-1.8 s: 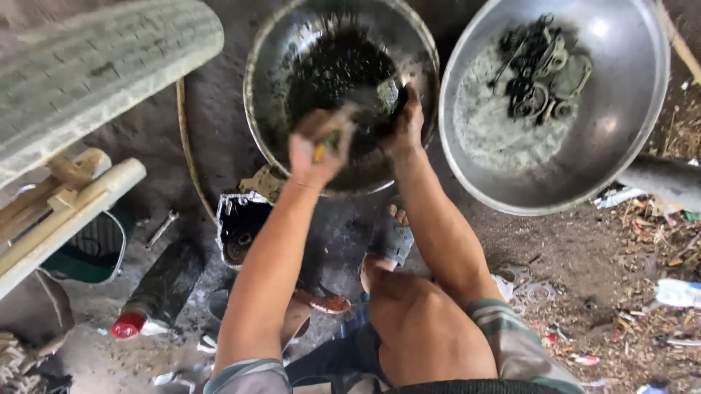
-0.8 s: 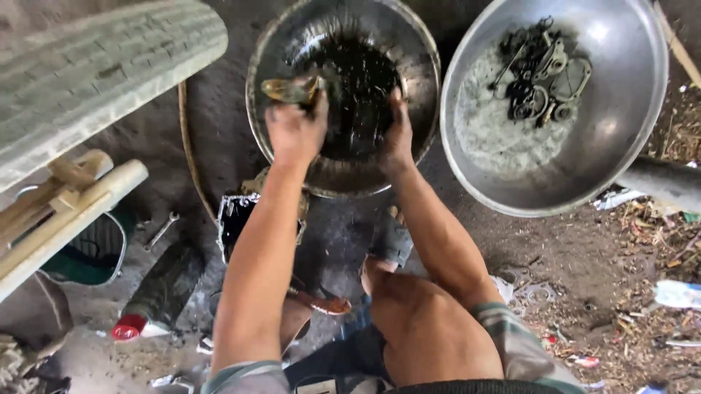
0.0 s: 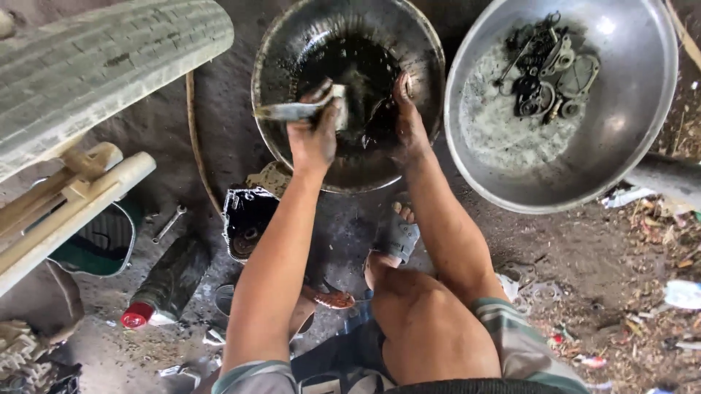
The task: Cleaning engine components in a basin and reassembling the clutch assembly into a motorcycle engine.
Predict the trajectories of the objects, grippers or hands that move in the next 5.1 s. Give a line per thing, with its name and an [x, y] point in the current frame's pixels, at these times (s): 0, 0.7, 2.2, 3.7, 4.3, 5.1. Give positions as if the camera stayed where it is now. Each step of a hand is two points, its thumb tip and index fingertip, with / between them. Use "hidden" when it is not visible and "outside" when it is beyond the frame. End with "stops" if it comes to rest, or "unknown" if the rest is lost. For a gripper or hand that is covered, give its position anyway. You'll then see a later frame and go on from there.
yellow-handled paintbrush: [307, 109] [374, 113] [307, 82] stops
curved metal guard plate: [380, 115] [397, 95] [424, 56] [332, 116] [335, 130] [358, 110]
plastic bottle with red cap: [168, 282] [168, 282] [168, 282] [148, 352] [175, 292] [206, 288]
left hand: [338, 106]/[329, 88] [387, 115]/[383, 100] [306, 309]/[294, 296] [185, 310]/[120, 307] [235, 220]/[233, 187] [262, 228]/[248, 170]
right hand: [402, 79]/[373, 80] [402, 93]/[388, 90] [428, 76]/[393, 57] [359, 121]/[348, 104] [356, 117]/[334, 95] [359, 92]/[346, 77]

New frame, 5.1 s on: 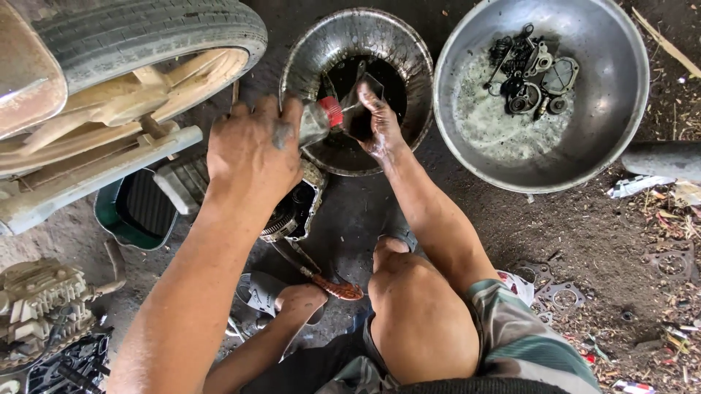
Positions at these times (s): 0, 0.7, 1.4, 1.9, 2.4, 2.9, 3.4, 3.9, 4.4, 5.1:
curved metal guard plate: [364, 104] [347, 111] [374, 85] [379, 82] [374, 130] [448, 193] [323, 254] [168, 375] outside outside
plastic bottle with red cap: [246, 153] [242, 155] [175, 253] [165, 269] outside stops
clutch basket assembly with ring gear: [279, 220] [279, 220] [279, 220] [279, 220] [279, 220] [265, 216] [198, 279] outside outside outside
left hand: [285, 153]/[282, 99] [294, 120]/[276, 104] [203, 277]/[159, 274] [209, 264]/[180, 273] [263, 264]/[242, 263] [274, 221]/[271, 206] [182, 318]/[135, 300] outside outside outside
right hand: [364, 86]/[356, 83] [361, 92]/[341, 79] [356, 92]/[358, 73] [373, 54]/[375, 52] [373, 120]/[375, 102] [461, 179]/[463, 169] [342, 281]/[322, 210] [200, 379]/[132, 341] outside outside

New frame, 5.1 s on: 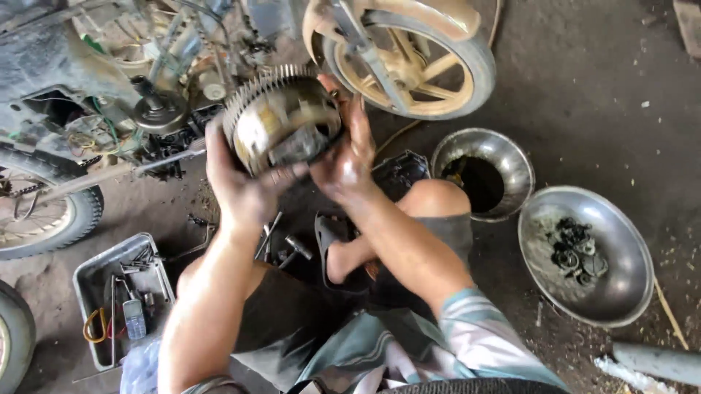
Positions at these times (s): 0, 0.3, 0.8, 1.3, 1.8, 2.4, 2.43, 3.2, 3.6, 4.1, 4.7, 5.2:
curved metal guard plate: [317, 210] [256, 219] [194, 311] [189, 320] [180, 323] [169, 328] [167, 325] [57, 293] hidden hidden hidden hidden
clutch basket assembly with ring gear: [283, 123] [290, 261] [244, 326] [232, 327] [237, 321] [217, 339] [215, 338] [123, 303] [109, 232] [127, 298] [202, 264] [199, 252]
round steel centrifugal clutch drum: [161, 111] [161, 111] [161, 111] [161, 111] [161, 111] [161, 111] [161, 111] [161, 111] [161, 111] [161, 111] [174, 146] [217, 203]
left hand: [305, 174]/[244, 113] [280, 277]/[273, 288] [247, 352]/[230, 360] [238, 351]/[227, 347] [236, 342]/[234, 338] [200, 367]/[203, 351] [192, 371]/[194, 347] [133, 316]/[67, 315] [108, 268]/[76, 238] [138, 302]/[98, 300] [204, 280]/[175, 271] [205, 267]/[174, 253]
right hand: [361, 106]/[324, 87] [340, 273]/[284, 178] [293, 332]/[208, 285] [256, 333]/[218, 321] [267, 327]/[227, 315] [246, 335]/[202, 320] [239, 327]/[201, 311] [161, 307]/[140, 262] [153, 249]/[131, 188] [242, 172]/[198, 147] [222, 155]/[186, 134] [264, 221]/[253, 200]

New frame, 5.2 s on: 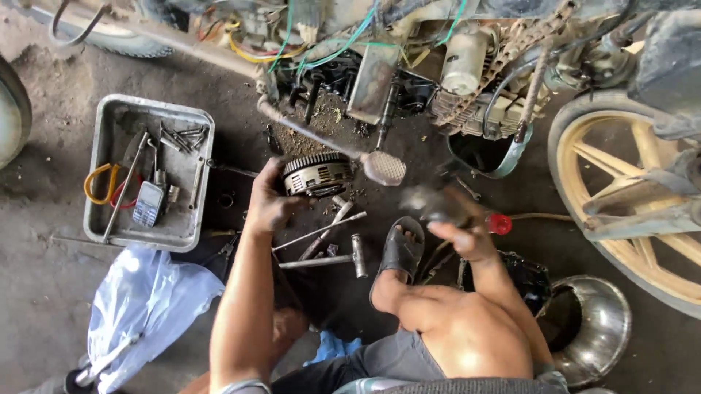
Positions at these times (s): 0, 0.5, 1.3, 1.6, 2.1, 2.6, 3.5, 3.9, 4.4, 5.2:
clutch basket assembly with ring gear: [317, 175] [333, 179] [318, 161] [319, 161] [329, 157] [329, 157] [333, 156] [338, 149] [348, 149] [352, 151]
round steel centrifugal clutch drum: [436, 205] [406, 218] [438, 209] [435, 217] [419, 205] [419, 199] [418, 188] [425, 186] [421, 184] [439, 185]
left hand: [319, 204]/[302, 165] [326, 202]/[324, 170] [301, 193]/[282, 144] [310, 188]/[295, 142] [325, 194]/[323, 146] [332, 181]/[325, 136] [324, 185]/[321, 122] [339, 141]/[330, 109] [354, 129]/[340, 111] [358, 164]/[341, 117]
right hand: [424, 226]/[428, 194] [384, 242]/[373, 217] [376, 231]/[397, 160] [399, 207]/[376, 147] [391, 179]/[374, 156] [393, 169]/[376, 152] [396, 163]/[380, 156] [401, 154]/[385, 150] [404, 154]/[391, 156] [394, 213]/[410, 157]

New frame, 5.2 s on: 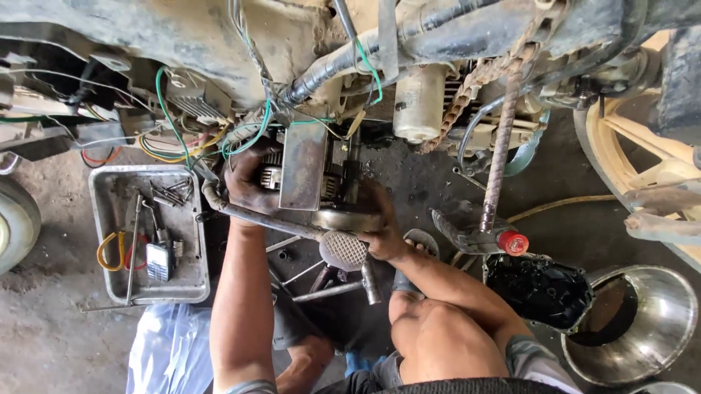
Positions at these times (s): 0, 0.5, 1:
clutch basket assembly with ring gear: [299, 177] [306, 169] [319, 143]
round steel centrifugal clutch drum: [348, 218] [353, 210] [373, 178]
left hand: [302, 192]/[277, 148] [313, 183]/[287, 144] [310, 176]/[283, 170]
right hand: [348, 234]/[354, 175] [339, 229]/[354, 175] [386, 189]/[386, 184]

